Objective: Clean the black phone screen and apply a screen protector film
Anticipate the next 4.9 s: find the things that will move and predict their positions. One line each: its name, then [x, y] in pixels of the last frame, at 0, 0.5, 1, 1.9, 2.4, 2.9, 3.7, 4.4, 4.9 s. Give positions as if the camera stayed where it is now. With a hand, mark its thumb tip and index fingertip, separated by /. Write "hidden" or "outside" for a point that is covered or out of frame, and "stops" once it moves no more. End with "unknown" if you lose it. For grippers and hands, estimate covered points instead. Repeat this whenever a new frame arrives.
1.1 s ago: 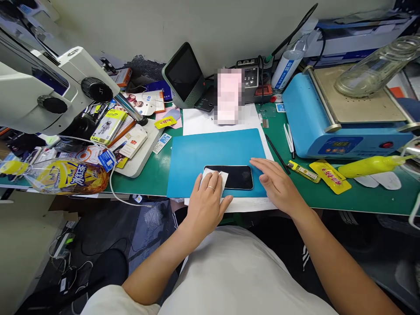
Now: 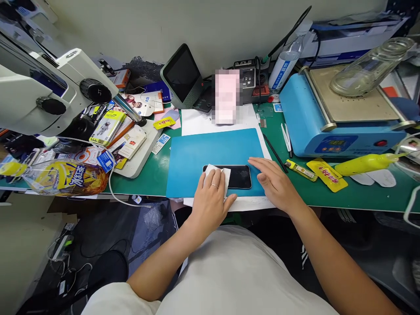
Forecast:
white cleaning wipe: [219, 174] [238, 171] [228, 181] [186, 160] stops
left hand: [235, 192]/[225, 172] [256, 194]/[247, 173] [235, 200]/[238, 183] [213, 189]/[208, 160] [212, 187]/[208, 163] [211, 186]/[205, 155] [210, 183]/[205, 153] stops

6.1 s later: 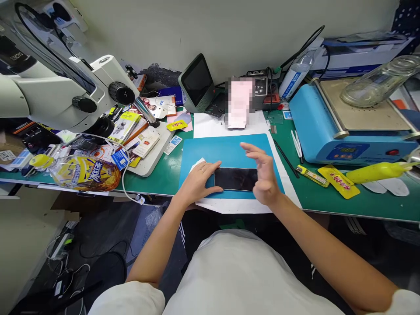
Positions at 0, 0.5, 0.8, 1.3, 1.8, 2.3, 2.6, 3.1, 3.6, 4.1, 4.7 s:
clear screen protector: [238, 179] [240, 179] [240, 178] [239, 179] [239, 179] [239, 178] [239, 178] [239, 179] [239, 179] [239, 178] [239, 170]
left hand: [222, 188]/[225, 161] [224, 188]/[227, 167] [224, 187]/[227, 168] [223, 187]/[226, 172] [222, 188]/[225, 173] [223, 188]/[224, 174] [222, 187]/[224, 175] [223, 187]/[225, 174] [223, 188]/[224, 175] [223, 188]/[224, 175] [223, 172]/[221, 164]
right hand: [264, 189]/[245, 156] [275, 171]/[261, 158] [274, 171]/[259, 159] [275, 175]/[255, 163] [273, 174]/[254, 166] stops

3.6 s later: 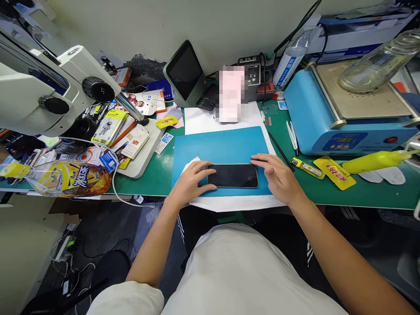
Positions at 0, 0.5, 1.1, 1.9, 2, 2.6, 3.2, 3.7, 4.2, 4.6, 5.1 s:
white cleaning wipe: [192, 162] [192, 162] [192, 162] [192, 162] [199, 168] [197, 158] [217, 168] [232, 175] [236, 181] [232, 176] [217, 169]
clear screen protector: [233, 175] [233, 174] [232, 165] [234, 150] stops
left hand: [216, 185]/[217, 172] [216, 185]/[217, 172] [216, 169]/[214, 161] [201, 157]/[203, 154] [200, 164]/[199, 161] [195, 159]/[195, 162] [229, 192]/[230, 172] [267, 214]/[254, 179] [232, 188]/[233, 177] [224, 178]/[226, 178] [215, 179]/[221, 175]
right hand: [265, 168]/[247, 163] [265, 168]/[247, 163] [264, 167]/[248, 161] [264, 160]/[259, 145] [263, 160]/[258, 145] [260, 162]/[255, 147] [259, 163]/[255, 148] stops

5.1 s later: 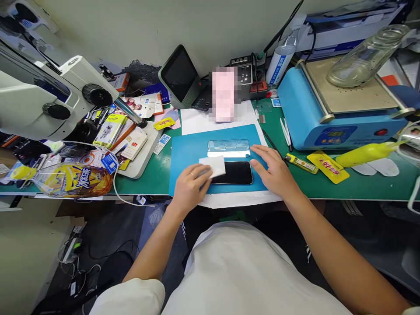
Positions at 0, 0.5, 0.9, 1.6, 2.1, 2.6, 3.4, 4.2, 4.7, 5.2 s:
white cleaning wipe: [213, 167] [215, 176] [213, 181] [212, 181] [213, 176] [211, 170] [225, 180] [239, 178] [243, 186] [235, 182]
left hand: [209, 176]/[215, 172] [231, 191]/[225, 167] [233, 197]/[223, 171] [234, 199]/[222, 173] [236, 193]/[222, 168] [232, 182]/[218, 161] [261, 217]/[236, 175] [277, 213]/[251, 171] [280, 230]/[254, 183] [268, 215]/[246, 176]

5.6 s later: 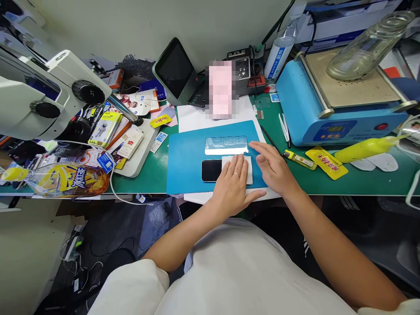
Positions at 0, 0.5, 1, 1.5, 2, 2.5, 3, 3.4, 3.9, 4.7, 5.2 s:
white cleaning wipe: [237, 169] [202, 175] [233, 180] [235, 167] [205, 170] [230, 171] [214, 174] [234, 170] [222, 166] [230, 173] [219, 165]
left hand: [267, 194]/[248, 161] [222, 189]/[209, 166] [264, 212]/[245, 177] [264, 186]/[245, 158] [227, 183]/[213, 162] [252, 190]/[243, 169] [233, 187]/[224, 168] [257, 190]/[244, 165] [244, 179]/[231, 157] [254, 195]/[241, 169] [244, 178]/[228, 155]

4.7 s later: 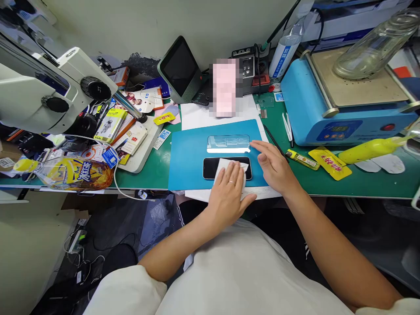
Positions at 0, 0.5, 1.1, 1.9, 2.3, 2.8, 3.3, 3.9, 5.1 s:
white cleaning wipe: [232, 171] [221, 163] [228, 169] [202, 173] [202, 180] [202, 178] [205, 168] [239, 162] [227, 185]
left hand: [255, 194]/[243, 167] [246, 176]/[230, 154] [262, 198]/[239, 165] [223, 190]/[212, 168] [225, 203]/[212, 178] [227, 198]/[211, 171] [233, 185]/[214, 162] [278, 192]/[256, 158] [218, 170]/[227, 164]
right hand: [258, 154]/[246, 143] [261, 154]/[247, 143] [265, 154]/[247, 144] [264, 155]/[246, 144] [264, 155]/[246, 144] [263, 154]/[246, 144] [263, 154]/[246, 144] [265, 154]/[247, 144] [251, 182]/[229, 168]

